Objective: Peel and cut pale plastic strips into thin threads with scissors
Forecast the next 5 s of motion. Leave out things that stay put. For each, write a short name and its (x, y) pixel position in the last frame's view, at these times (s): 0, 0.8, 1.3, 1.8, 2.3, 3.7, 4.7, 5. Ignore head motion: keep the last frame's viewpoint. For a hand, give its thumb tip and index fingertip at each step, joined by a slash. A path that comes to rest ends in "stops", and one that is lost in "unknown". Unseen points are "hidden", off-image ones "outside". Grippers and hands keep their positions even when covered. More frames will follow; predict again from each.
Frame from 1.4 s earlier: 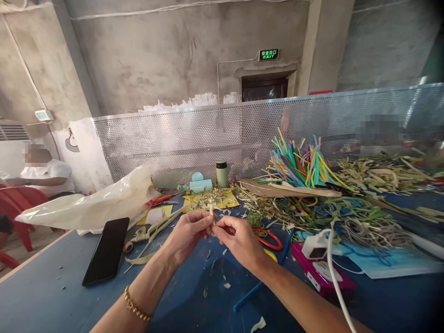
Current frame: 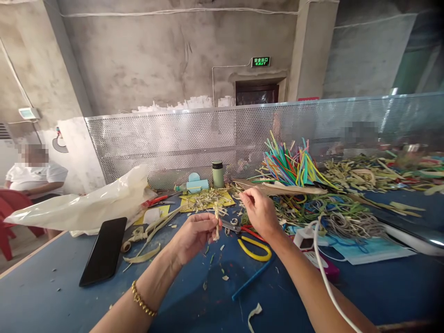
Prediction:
left hand: (220, 220)/(221, 226) (219, 220)/(217, 221) (211, 224)/(214, 227) (219, 219)/(216, 223) (212, 235)/(214, 237) (211, 225)/(213, 228) (215, 219)/(214, 223) (212, 220)/(212, 225)
right hand: (242, 195)/(243, 201) (218, 221)/(218, 224) (218, 221)/(218, 224) (219, 222)/(220, 225) (221, 231)/(221, 234) (218, 223)/(218, 227) stops

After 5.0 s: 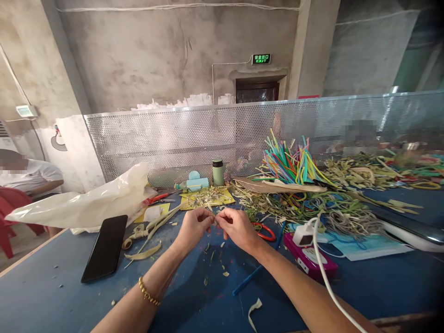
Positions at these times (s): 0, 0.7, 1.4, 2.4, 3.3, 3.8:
left hand: (213, 218)/(213, 222) (211, 219)/(212, 224) (207, 225)/(209, 227) (217, 216)/(215, 217) stops

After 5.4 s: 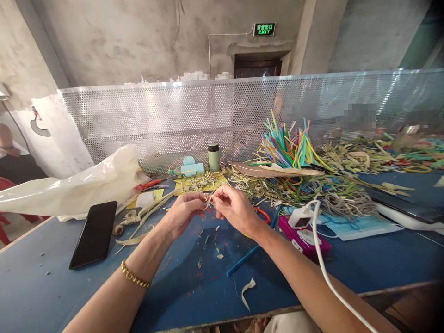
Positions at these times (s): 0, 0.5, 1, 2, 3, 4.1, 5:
small pale plastic strip figure: (209, 199) (209, 191) (198, 185) (213, 198) stops
left hand: (209, 205)/(213, 205) (212, 201)/(210, 204) (205, 194)/(201, 197) (215, 205)/(212, 207) stops
right hand: (214, 201)/(215, 203) (216, 209)/(217, 211) (224, 208)/(225, 210) (216, 206)/(217, 209) (219, 208)/(218, 213) (214, 205)/(215, 211) (212, 205)/(215, 209)

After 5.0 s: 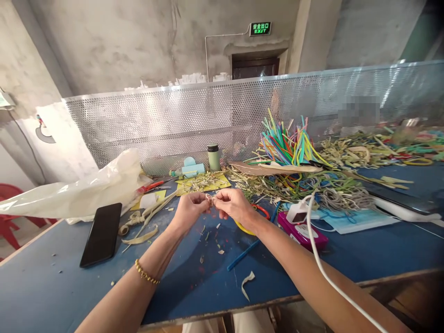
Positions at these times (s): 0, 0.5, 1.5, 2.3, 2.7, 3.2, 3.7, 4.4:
small pale plastic strip figure: (211, 197) (208, 195) (213, 200) (204, 190) (208, 193) (211, 191) (208, 189) (208, 194)
right hand: (212, 203)/(214, 207) (212, 201)/(215, 203) (217, 201)/(216, 202) (224, 200)/(221, 200) (212, 200)/(211, 203) (215, 203)/(217, 209) (213, 200)/(209, 199) (214, 203)/(214, 209)

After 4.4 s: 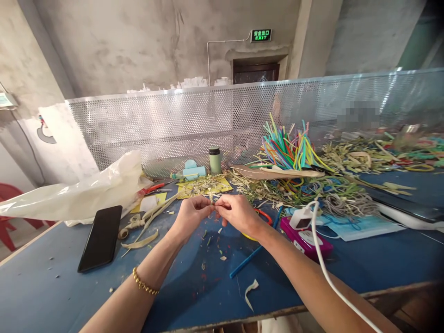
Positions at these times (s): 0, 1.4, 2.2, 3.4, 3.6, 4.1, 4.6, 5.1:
small pale plastic strip figure: (212, 199) (213, 197) (225, 192) (220, 193) (222, 193) (217, 196) stops
right hand: (217, 208)/(217, 214) (216, 203)/(218, 209) (218, 195)/(226, 202) (217, 197)/(226, 203) (218, 196)/(225, 203) (215, 201)/(226, 208) (216, 198)/(219, 202) (221, 189)/(219, 190)

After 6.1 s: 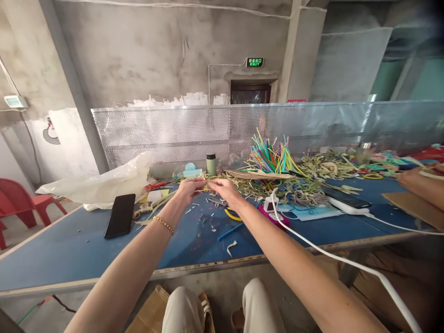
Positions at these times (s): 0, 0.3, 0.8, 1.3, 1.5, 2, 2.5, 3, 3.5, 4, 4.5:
small pale plastic strip figure: (207, 181) (217, 161) (224, 142) (211, 176) (217, 180) (223, 165) (225, 162) (226, 163) (217, 167) (185, 200) (212, 153)
left hand: (209, 183)/(205, 181) (210, 175)/(208, 173) (189, 196)/(191, 193) (186, 201)/(190, 199) (187, 202)/(192, 200) (185, 203)/(190, 203) (188, 207)/(191, 207) stops
right hand: (207, 184)/(208, 188) (216, 168)/(217, 170) (223, 148)/(224, 149) (211, 177)/(214, 181) (216, 182)/(217, 185) (224, 173)/(223, 174) (225, 171)/(225, 172) (226, 172)/(225, 173) (219, 175)/(218, 177) (187, 200)/(188, 203) (211, 161)/(212, 163)

